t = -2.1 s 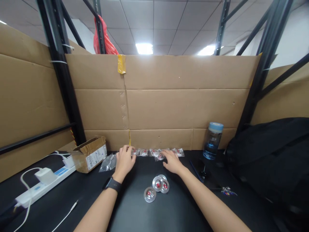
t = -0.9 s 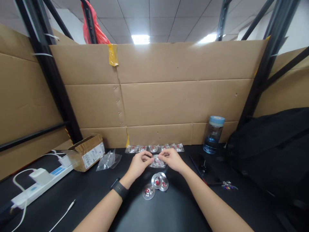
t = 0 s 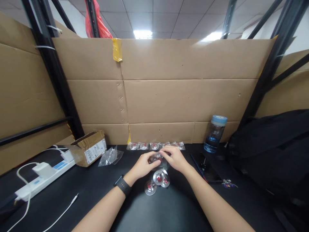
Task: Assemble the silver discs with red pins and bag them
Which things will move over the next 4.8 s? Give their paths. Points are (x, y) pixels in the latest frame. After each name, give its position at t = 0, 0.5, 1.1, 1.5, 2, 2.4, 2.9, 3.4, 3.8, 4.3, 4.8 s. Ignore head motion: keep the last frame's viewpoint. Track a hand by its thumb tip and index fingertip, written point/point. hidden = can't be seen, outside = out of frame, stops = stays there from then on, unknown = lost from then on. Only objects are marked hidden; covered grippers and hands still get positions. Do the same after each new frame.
clear plastic bag: (156, 159) (159, 160) (124, 154) (110, 151) hidden hidden hidden hidden hidden hidden hidden
clear plastic bag: (174, 145) (174, 145) (173, 147) (173, 149) (172, 151) (170, 159) (162, 149) (112, 139) (110, 144) hidden hidden
clear plastic bag: (180, 146) (180, 146) (180, 146) (180, 146) (180, 146) (179, 146) (179, 146) (178, 147) (177, 148) (158, 156) (157, 151)
right hand: (160, 151)/(159, 155) (160, 151)/(160, 156) (174, 151)/(172, 146) (174, 153)/(171, 147) (171, 155)/(172, 154) (173, 153)/(169, 153) (167, 142)/(167, 141) (183, 148)/(179, 142) (180, 151)/(177, 148) (165, 148)/(161, 151) (161, 147)/(158, 149)

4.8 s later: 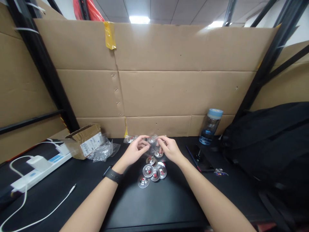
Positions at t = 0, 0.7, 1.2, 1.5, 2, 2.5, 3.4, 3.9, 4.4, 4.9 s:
clear plastic bag: (154, 144) (109, 136) hidden hidden hidden hidden hidden hidden hidden hidden
clear plastic bag: (162, 139) (162, 139) (156, 146) (153, 140) (117, 131) (106, 137) hidden hidden hidden hidden
clear plastic bag: (152, 139) (152, 139) (152, 139) (152, 139) (152, 139) (161, 142) (157, 140) (157, 148) (158, 148) (145, 136)
left hand: (150, 146)/(149, 138) (114, 136)/(110, 130) (132, 140)/(133, 137) (142, 140)/(144, 137) (116, 135)/(109, 128) (111, 135)/(105, 128) (145, 143)/(146, 137) (151, 144)/(154, 144) (150, 143)/(155, 140) (135, 132)/(139, 130)
right hand: (158, 140)/(155, 141) (165, 145)/(163, 139) (162, 140)/(159, 142) (161, 138)/(158, 139) (158, 144)/(156, 143) (163, 145)/(162, 141) (160, 141)/(160, 143) (158, 141)/(157, 143) (159, 141)/(157, 140) (162, 137)/(160, 137)

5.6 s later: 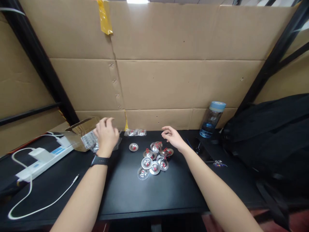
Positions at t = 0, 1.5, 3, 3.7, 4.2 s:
clear plastic bag: (141, 133) (150, 142) (155, 140) (155, 145) (151, 138)
left hand: (115, 129)/(114, 120) (145, 141)/(148, 139) (152, 137)/(153, 136) (154, 138)/(155, 137) (146, 131)/(148, 129)
right hand: (162, 135)/(162, 130) (159, 142)/(158, 141) (157, 138)/(159, 135) (162, 133)/(164, 137) (187, 146)/(194, 134)

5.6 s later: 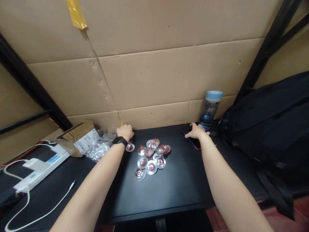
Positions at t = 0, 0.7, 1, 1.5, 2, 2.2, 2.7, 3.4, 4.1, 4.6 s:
clear plastic bag: hidden hidden hidden hidden (129, 137) (128, 137) (142, 139) (147, 142) (146, 142) (144, 135)
clear plastic bag: (129, 133) (144, 132) (153, 132) (149, 142) (153, 129) (157, 126) (153, 125) (153, 128) (146, 130) (147, 129)
right hand: (185, 136)/(190, 126) (158, 134)/(157, 123) (149, 139)/(150, 128) (150, 145)/(145, 139) (158, 126)/(156, 124) (161, 126)/(163, 116) (156, 127)/(156, 125) (156, 131)/(153, 121) (154, 129)/(151, 121) (153, 139)/(153, 125)

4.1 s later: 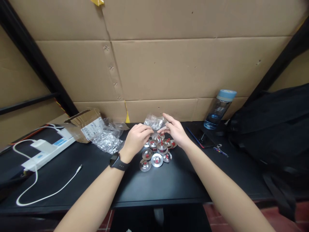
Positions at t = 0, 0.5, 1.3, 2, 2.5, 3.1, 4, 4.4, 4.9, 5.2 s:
clear plastic bag: (154, 135) (152, 128) hidden hidden hidden hidden hidden hidden hidden hidden
clear plastic bag: (155, 122) (156, 122) (159, 129) (161, 127) (157, 132) (159, 132) (129, 125) (117, 125) stops
left hand: (151, 133)/(154, 134) (149, 131)/(157, 128) (156, 136)/(152, 124) (156, 133)/(154, 127) (158, 135)/(154, 128) (154, 132)/(152, 129) (127, 122)/(127, 121) (121, 144)/(122, 141) (129, 138)/(132, 136) (136, 138)/(138, 139)
right hand: (163, 122)/(160, 115) (161, 132)/(162, 119) (160, 130)/(165, 126) (160, 130)/(165, 122) (158, 136)/(161, 122) (160, 130)/(163, 127) (182, 131)/(185, 122) (192, 135)/(197, 127) stops

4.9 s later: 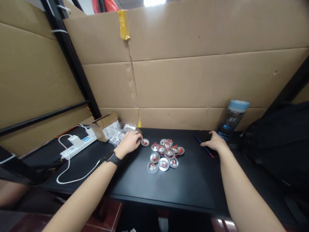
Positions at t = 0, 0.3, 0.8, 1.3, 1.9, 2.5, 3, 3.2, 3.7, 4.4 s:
silver disc: (145, 142) (147, 142) (147, 142) (147, 142) (147, 141) (149, 146) (151, 152) stops
red pin: (145, 142) (145, 142) (146, 142) (146, 142) hidden hidden (154, 140) (154, 137) (154, 138) (153, 140)
left hand: (139, 140)/(142, 140) (146, 141)/(147, 142) (145, 142)/(146, 145) (145, 142)/(146, 145) (146, 141)/(147, 143) (147, 140)/(149, 143) (151, 134)/(155, 137) (153, 136)/(154, 136) (150, 142)/(152, 141) (153, 142)/(153, 145)
right hand: (201, 143)/(209, 134) (200, 144)/(209, 135) (200, 145)/(209, 137) (199, 144)/(208, 135) (199, 143)/(208, 136) (199, 144)/(207, 137) (183, 136)/(183, 132) (169, 144)/(166, 142) (174, 145)/(170, 143) (169, 148)/(164, 141)

